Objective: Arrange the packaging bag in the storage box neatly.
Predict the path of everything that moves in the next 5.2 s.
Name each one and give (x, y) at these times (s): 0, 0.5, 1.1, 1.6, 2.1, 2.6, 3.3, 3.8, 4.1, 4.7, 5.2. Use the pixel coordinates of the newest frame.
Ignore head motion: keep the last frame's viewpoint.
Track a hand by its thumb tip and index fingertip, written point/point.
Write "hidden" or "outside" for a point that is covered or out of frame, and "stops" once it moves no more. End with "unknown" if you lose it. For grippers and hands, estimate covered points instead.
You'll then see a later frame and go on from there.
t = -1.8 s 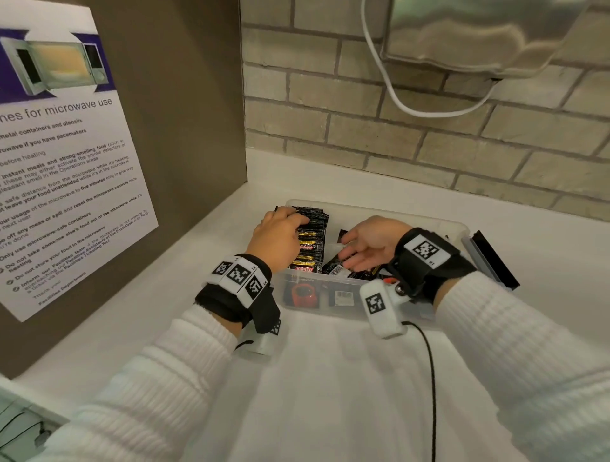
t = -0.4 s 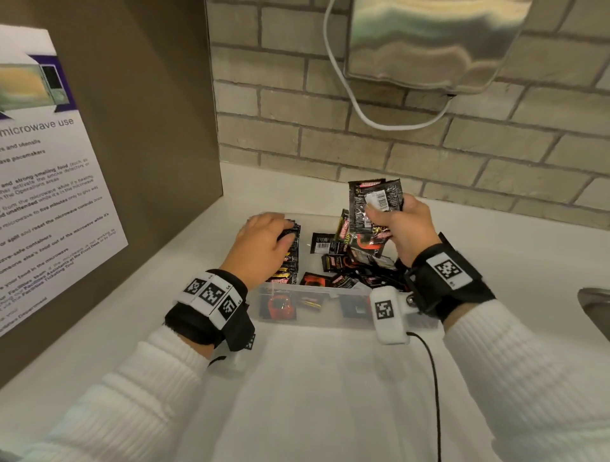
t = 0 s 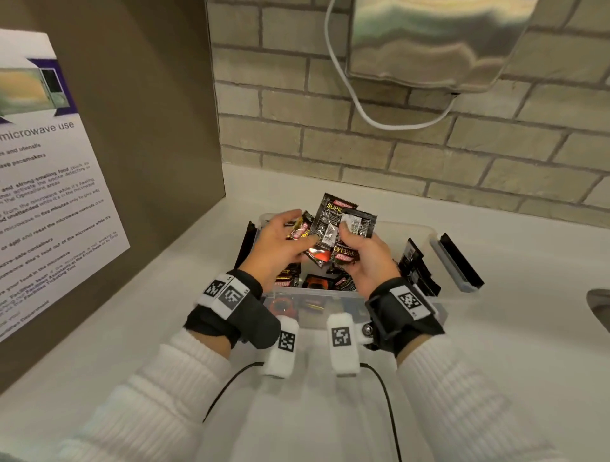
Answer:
first bunch of black and red coffee sachets: (334, 231) (320, 228) (318, 229) (313, 226) (307, 226) (316, 230) (323, 236) (334, 230) (310, 234) (283, 241) (289, 237)
left hand: (317, 237)/(301, 213) (288, 218)/(299, 209) (298, 227)/(296, 216) (298, 233)/(281, 197) (291, 215)/(287, 205) (298, 216)/(292, 204) (314, 230)/(312, 233) (299, 207)/(303, 215) (275, 193)/(301, 211) (269, 189)/(307, 212) (279, 194)/(305, 214)
right hand: (335, 227)/(338, 219) (334, 230)/(336, 217) (336, 233)/(345, 219) (339, 231)/(339, 215) (344, 224)/(330, 221) (336, 232)/(337, 235) (334, 219)/(331, 217) (346, 234)/(351, 218) (319, 245)/(331, 212) (274, 279)/(282, 201) (270, 268)/(283, 198)

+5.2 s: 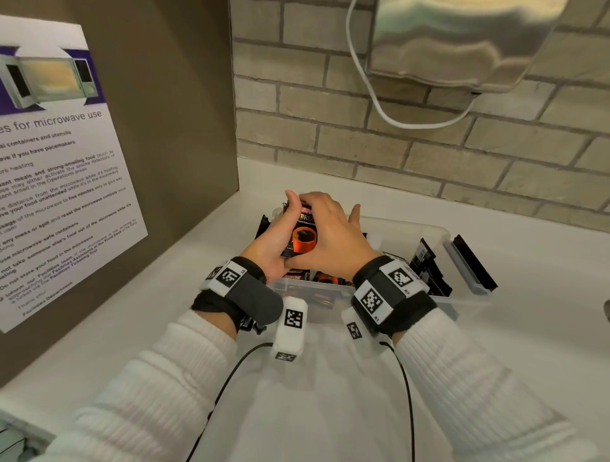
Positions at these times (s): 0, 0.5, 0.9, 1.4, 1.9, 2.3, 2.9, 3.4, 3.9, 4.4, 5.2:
first bunch of black and red coffee sachets: (302, 231) (316, 224) (304, 247) (299, 262) (299, 270) hidden hidden hidden hidden hidden hidden
second bunch of black and red coffee sachets: hidden hidden hidden hidden hidden hidden (351, 261) (356, 249) (376, 223) (317, 226) (315, 220)
left hand: (295, 188)/(319, 210) (319, 231)/(325, 222) (292, 250)/(304, 230) (290, 250)/(304, 235) (302, 250)/(299, 230) (296, 267)/(305, 234) (321, 279)/(311, 232) (322, 275)/(310, 230) (325, 270)/(314, 226) (323, 217)/(338, 220) (306, 219)/(310, 204)
right hand: (283, 261)/(298, 193) (297, 253)/(315, 193) (318, 242)/(312, 230) (299, 282)/(303, 267) (320, 281)/(316, 283) (363, 247)/(350, 242) (363, 271)/(341, 248) (379, 256)/(359, 254) (382, 204)/(374, 202) (327, 200)/(338, 174) (368, 224)/(364, 217)

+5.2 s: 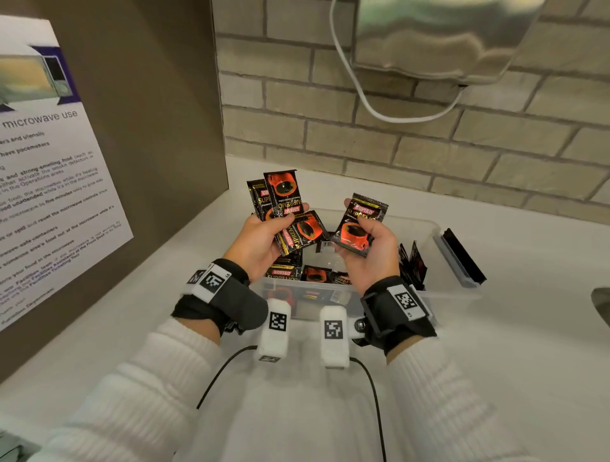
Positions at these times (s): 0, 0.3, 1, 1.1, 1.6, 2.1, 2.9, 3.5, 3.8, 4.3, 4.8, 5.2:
second bunch of black and red coffee sachets: (303, 217) (302, 219) (300, 220) (296, 219) (309, 221) (313, 220) (308, 220) (311, 223) (315, 222) (302, 222) (298, 225) (307, 224)
left hand: (293, 217)/(297, 201) (295, 215)/(301, 202) (298, 215)/(297, 202) (291, 211)/(288, 201) (301, 212)/(307, 214) (303, 227)/(300, 208) (301, 215)/(289, 200) (288, 192)/(309, 203) (296, 202)/(310, 209) (318, 211)/(315, 219) (308, 211)/(321, 219) (320, 234)/(326, 226)
right hand: (356, 220)/(352, 213) (336, 221)/(330, 212) (321, 230)/(315, 222) (317, 235)/(311, 226) (326, 225)/(322, 214) (327, 222)/(327, 209) (329, 229)/(331, 222) (324, 225)/(323, 210) (325, 221)/(316, 211) (307, 221)/(310, 207) (279, 259)/(300, 196) (294, 251)/(313, 196)

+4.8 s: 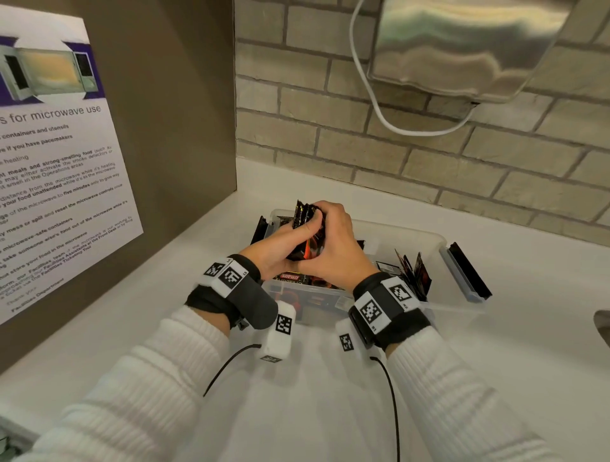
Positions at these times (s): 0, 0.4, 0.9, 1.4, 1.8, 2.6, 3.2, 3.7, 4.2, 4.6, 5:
second bunch of black and red coffee sachets: (308, 231) (317, 229) (317, 228) (342, 240) (327, 255) (296, 271) (288, 274) (289, 275) (286, 277) stops
left hand: (319, 217)/(331, 226) (330, 241)/(336, 232) (311, 233)/(314, 216) (290, 278)/(288, 263) (291, 282)/(280, 262) (273, 266)/(283, 257) (287, 268)/(286, 263) (293, 271)/(293, 256) (292, 275)/(299, 240) (281, 227)/(287, 222) (287, 261)/(288, 229)
right hand: (288, 263)/(312, 202) (303, 256)/(324, 202) (321, 228)/(317, 215) (348, 237)/(352, 232) (332, 250)/(333, 244) (318, 281)/(302, 280) (293, 275)/(300, 272) (322, 270)/(319, 268) (309, 270)/(304, 269) (307, 266)/(296, 270) (306, 268)/(297, 273)

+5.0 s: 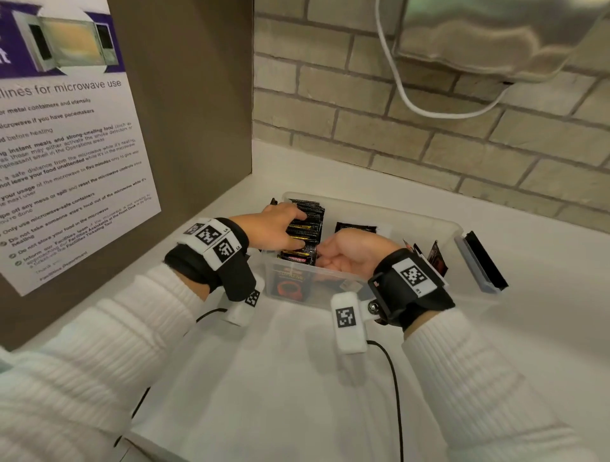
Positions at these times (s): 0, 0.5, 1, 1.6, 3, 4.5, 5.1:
third bunch of black and red coffee sachets: hidden hidden (342, 233) (352, 235) (357, 258) (324, 204) (356, 222)
left hand: (302, 244)/(304, 212) (305, 241)/(305, 213) (293, 217)/(296, 202) (286, 219)/(298, 204) (284, 224)/(302, 207) (326, 198)/(321, 189) (363, 231)/(369, 220)
right hand: (320, 252)/(312, 257) (318, 257)/(314, 263) (346, 255)/(331, 252) (352, 239)/(337, 215) (363, 263)/(347, 254) (367, 219)/(360, 210) (367, 220)/(358, 216)

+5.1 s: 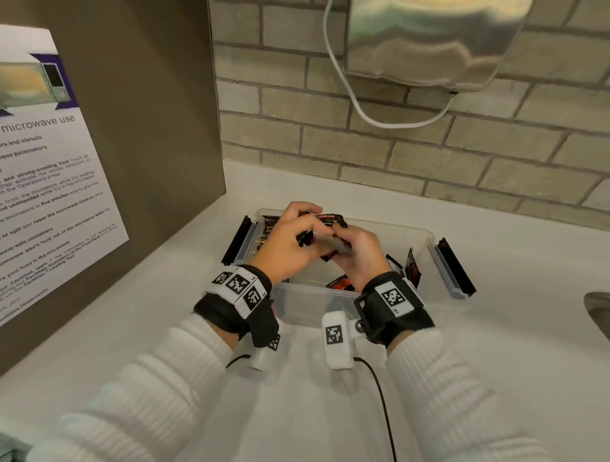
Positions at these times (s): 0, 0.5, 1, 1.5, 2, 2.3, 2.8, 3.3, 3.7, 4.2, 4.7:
third bunch of black and red coffee sachets: (322, 233) (324, 219) (332, 226) (337, 230) (331, 229) (337, 213) (337, 205) (305, 211) (306, 222) (296, 229) (292, 224)
left hand: (328, 241)/(332, 231) (309, 210)/(306, 221) (313, 222)/(314, 235) (310, 209)/(316, 218) (291, 179)/(301, 179) (320, 199)/(314, 199) (328, 212)/(325, 229) (313, 194)/(330, 205) (315, 200)/(336, 216) (306, 203)/(315, 221) (310, 196)/(318, 220)
right hand: (332, 231)/(324, 227) (338, 226)/(363, 209) (345, 228)/(347, 212) (332, 235)/(340, 219) (332, 241)/(340, 222) (336, 233)/(349, 219) (336, 201)/(336, 197) (311, 203)/(335, 179) (295, 256)/(306, 187) (279, 263)/(291, 184) (278, 259)/(294, 181)

